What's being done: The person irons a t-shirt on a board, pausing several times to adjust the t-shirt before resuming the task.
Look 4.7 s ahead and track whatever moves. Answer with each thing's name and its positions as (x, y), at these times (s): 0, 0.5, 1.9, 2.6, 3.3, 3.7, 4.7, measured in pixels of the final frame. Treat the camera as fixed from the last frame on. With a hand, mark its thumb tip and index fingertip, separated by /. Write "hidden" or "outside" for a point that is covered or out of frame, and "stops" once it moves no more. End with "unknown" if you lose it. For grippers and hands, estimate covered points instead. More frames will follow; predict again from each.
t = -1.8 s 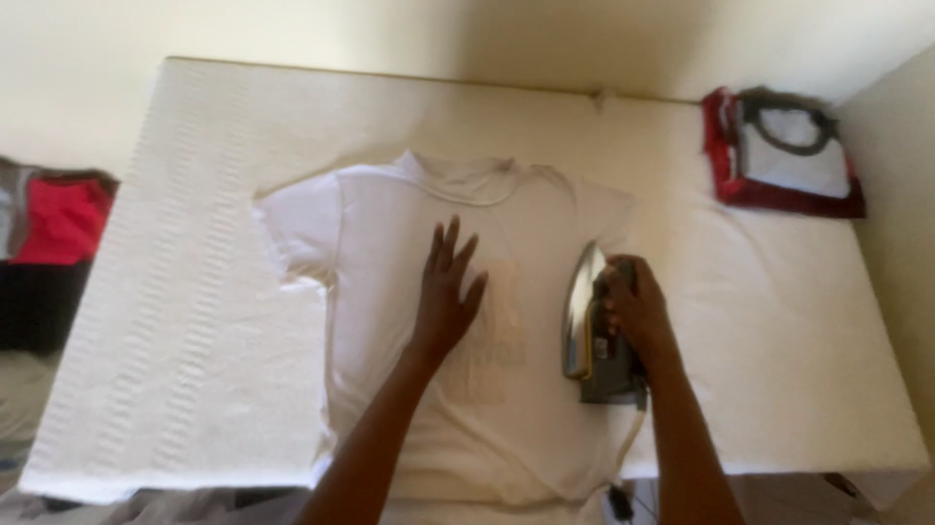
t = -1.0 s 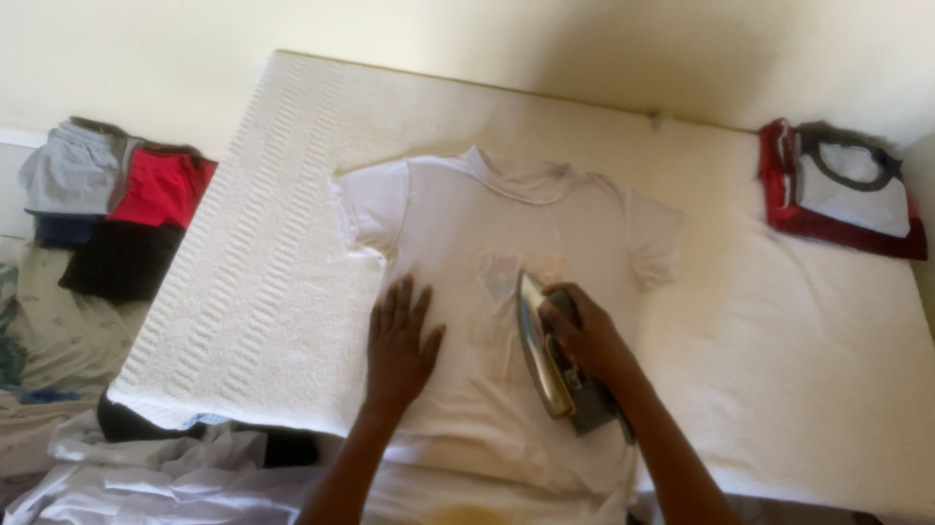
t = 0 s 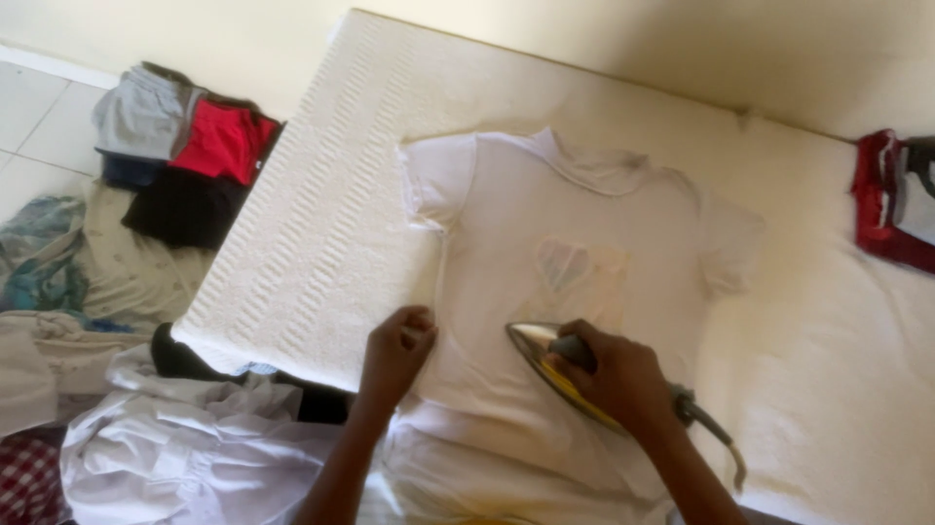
dark electric clothes iron: (584, 373) (531, 360) (516, 330) (498, 240) (450, 196) (478, 204) (540, 191)
white t-shirt with heart print: (562, 314) (563, 309) (564, 311) (559, 298) (551, 280) stops
left hand: (432, 333)/(428, 314) (425, 343)/(418, 343) (406, 315)/(405, 316) (388, 204)/(390, 197) (389, 184)/(393, 173) (364, 187)/(411, 170) (363, 183)/(423, 174)
right hand: (550, 362)/(564, 337) (505, 361)/(509, 328) (485, 311)/(501, 290) (468, 203)/(488, 188) (420, 158)/(439, 144) (446, 167)/(471, 148) (524, 132)/(542, 130)

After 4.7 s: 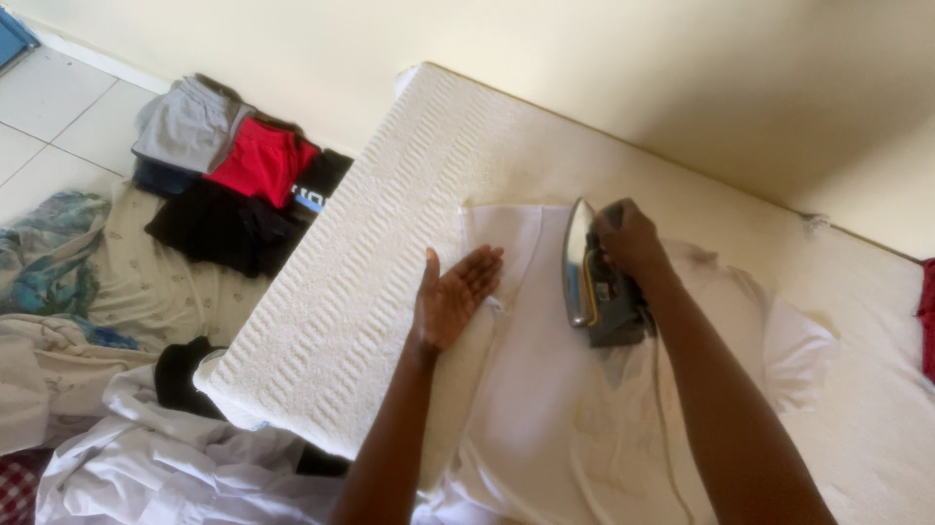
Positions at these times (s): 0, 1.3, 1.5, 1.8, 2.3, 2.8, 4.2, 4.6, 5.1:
dark electric clothes iron: (603, 277) (676, 353) (686, 363) (684, 337) (676, 312) (713, 460) (714, 510) (731, 501) (743, 500)
white t-shirt with heart print: (614, 379) (614, 379) (614, 379) (614, 379) (614, 379) (614, 379) (614, 379) (614, 379) (607, 413)
left hand: (426, 251)/(487, 247) (427, 249)/(492, 249) (427, 250)/(492, 249) (429, 249)/(494, 249) (429, 248)/(495, 248) (456, 261)/(489, 256) (586, 383)/(587, 342) (643, 515)/(654, 510) outside
right hand: (597, 216)/(611, 214) (662, 300)/(672, 290) (680, 306)/(682, 300) (666, 285)/(676, 278) (662, 256)/(677, 248) (701, 407)/(705, 390) (669, 481)/(707, 473) (692, 472)/(726, 462) (703, 469)/(736, 460)

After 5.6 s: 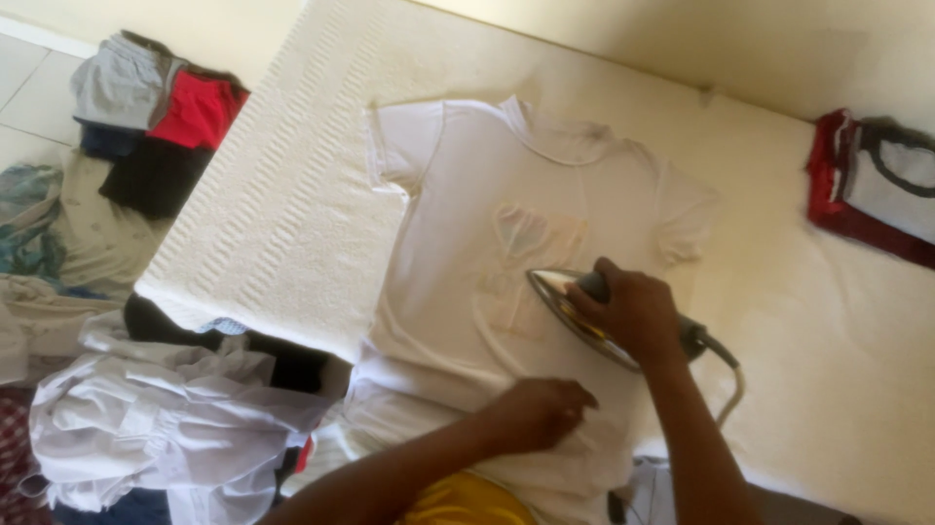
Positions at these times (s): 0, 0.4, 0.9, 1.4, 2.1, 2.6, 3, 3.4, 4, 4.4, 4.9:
dark electric clothes iron: (602, 314) (602, 317) (546, 336) (521, 357) (476, 333) (452, 308) (479, 324) (537, 356) (555, 282) (592, 299) (613, 357)
left hand: (575, 416)/(593, 409) (377, 344)/(352, 307) (383, 347)/(372, 349) (369, 353)/(359, 354) (372, 315)/(367, 313) (366, 313)/(359, 313) (369, 313)/(363, 312) (424, 281)/(424, 266) (426, 256)/(467, 246) stops
right hand: (567, 292)/(600, 287) (563, 294)/(600, 289) (504, 314)/(542, 306) (477, 356)/(512, 329) (427, 323)/(452, 297) (403, 296)/(424, 272) (433, 307)/(458, 287) (504, 332)/(529, 324) (529, 245)/(565, 237) (570, 256)/(607, 256) (591, 319)/(626, 319)

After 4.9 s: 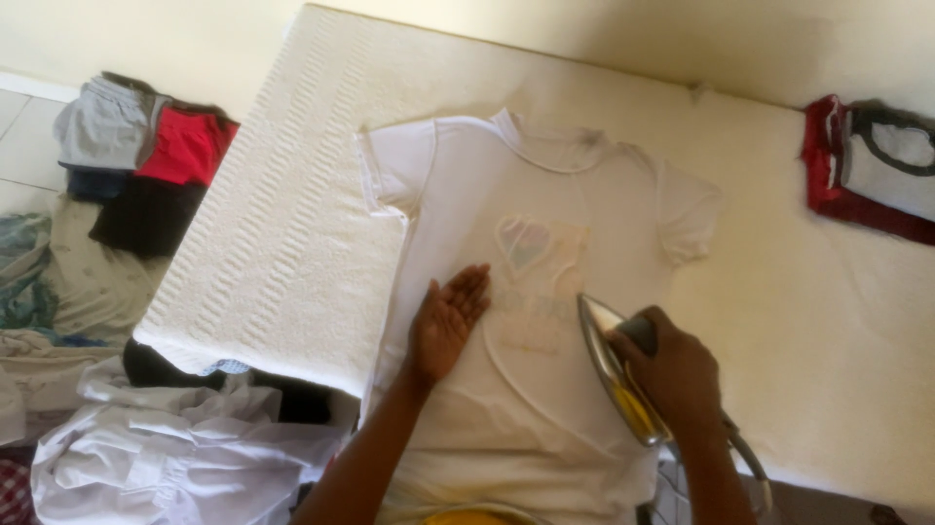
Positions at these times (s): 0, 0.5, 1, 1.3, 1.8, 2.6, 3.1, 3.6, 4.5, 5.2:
dark electric clothes iron: (628, 367) (651, 335) (697, 314) (813, 302) (862, 334) (858, 347) stops
white t-shirt with heart print: (526, 299) (526, 299) (526, 299) (526, 299) (526, 299) (526, 299) (526, 299) (532, 273) (547, 213) (550, 225)
left hand: (434, 280)/(471, 266) (585, 362)/(583, 321) (603, 378)/(609, 345) (611, 381)/(614, 345) (676, 410)/(685, 367) (644, 366)/(649, 338) (530, 284)/(539, 276) (443, 152)/(413, 118) (484, 40)/outside (412, 305)/(396, 315)
right hand: (605, 332)/(638, 328) (636, 298)/(668, 296) (687, 279)/(712, 280) (893, 271)/(895, 305) outside/(928, 371) (748, 313)/(756, 300) (649, 203)/(652, 185) (648, 184)/(667, 162) (714, 66)/(746, 37) (653, 373)/(665, 367)

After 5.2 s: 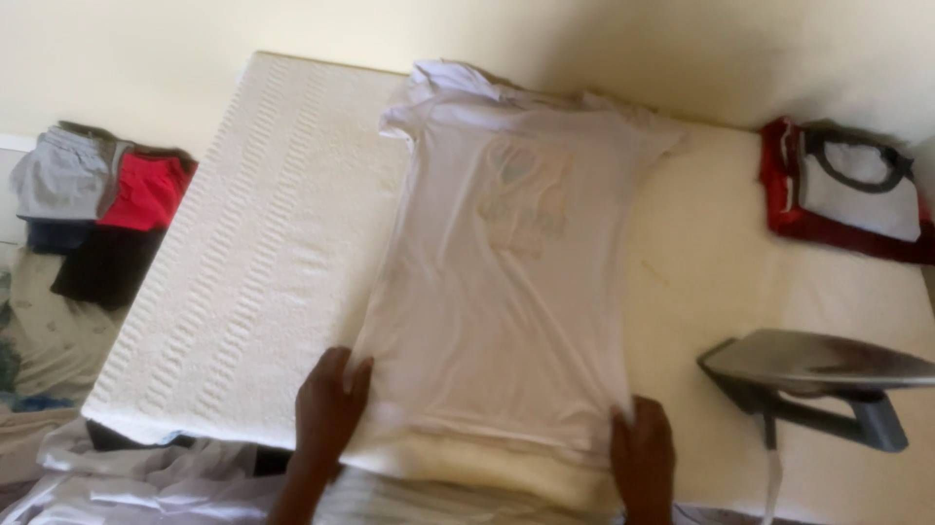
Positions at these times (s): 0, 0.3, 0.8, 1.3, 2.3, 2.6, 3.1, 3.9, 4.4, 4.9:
dark electric clothes iron: (811, 379) (811, 379) (811, 379) (811, 379) (739, 376) (672, 379) (583, 391) (587, 391) (584, 406) (543, 424)
white t-shirt with heart print: (508, 265) (510, 277) (516, 284) (513, 281) (513, 281) (513, 281) (513, 281) (508, 289) stops
left hand: (367, 363)/(351, 374) (359, 382)/(353, 386) (366, 422)/(352, 426) (502, 426)/(502, 414) (571, 467)/(572, 457) (570, 464)/(569, 461) (557, 475)/(557, 465) (350, 416)/(344, 411) (339, 421)/(338, 421) (326, 413)/(326, 414)
right hand: (619, 414)/(631, 406) (650, 431)/(666, 420) (668, 468)/(685, 463) (854, 471)/(870, 471) (798, 376)/(793, 398) (696, 377)/(726, 409) (557, 387)/(600, 383) (548, 378)/(595, 372) (542, 407)/(585, 391) (501, 443)/(542, 419)

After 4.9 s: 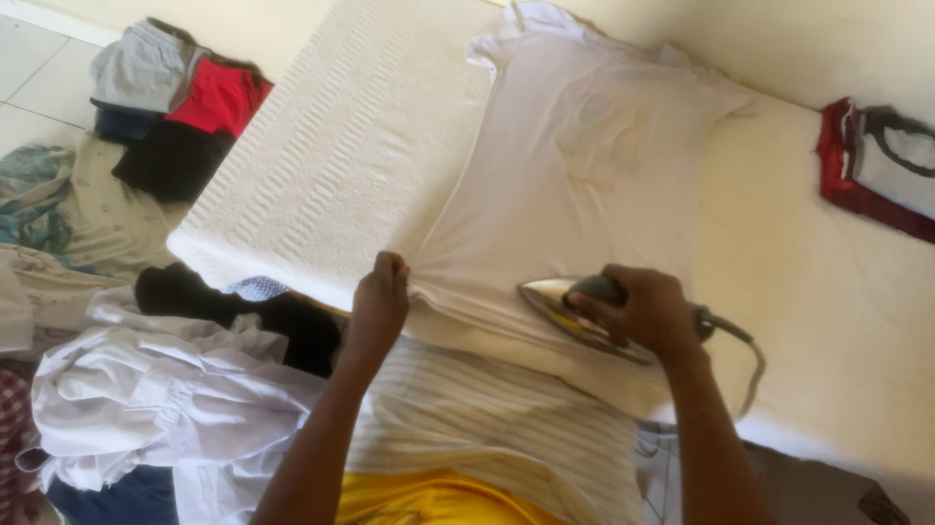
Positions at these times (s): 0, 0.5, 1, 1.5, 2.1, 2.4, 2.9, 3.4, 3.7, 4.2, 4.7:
dark electric clothes iron: (599, 314) (545, 304) (512, 272) (503, 270) (519, 241) (519, 220) (540, 239) (574, 319) (634, 328) (625, 280) (695, 295)
left hand: (403, 268)/(400, 272) (432, 279)/(407, 280) (417, 283)/(406, 283) (416, 283)/(406, 282) (477, 230)/(472, 224) (469, 226)/(472, 227) (474, 235)/(476, 234) (479, 220)/(480, 217) (559, 251)/(559, 213) (561, 262)/(541, 219) (561, 263)/(541, 219)
right hand: (571, 304)/(607, 295) (514, 301)/(552, 288) (474, 251)/(515, 249) (462, 252)/(500, 241) (489, 211)/(523, 200) (491, 184)/(526, 178) (512, 206)/(546, 199) (551, 318)/(580, 297) (608, 296)/(653, 303) (612, 232)/(648, 247) (696, 235)/(729, 261)

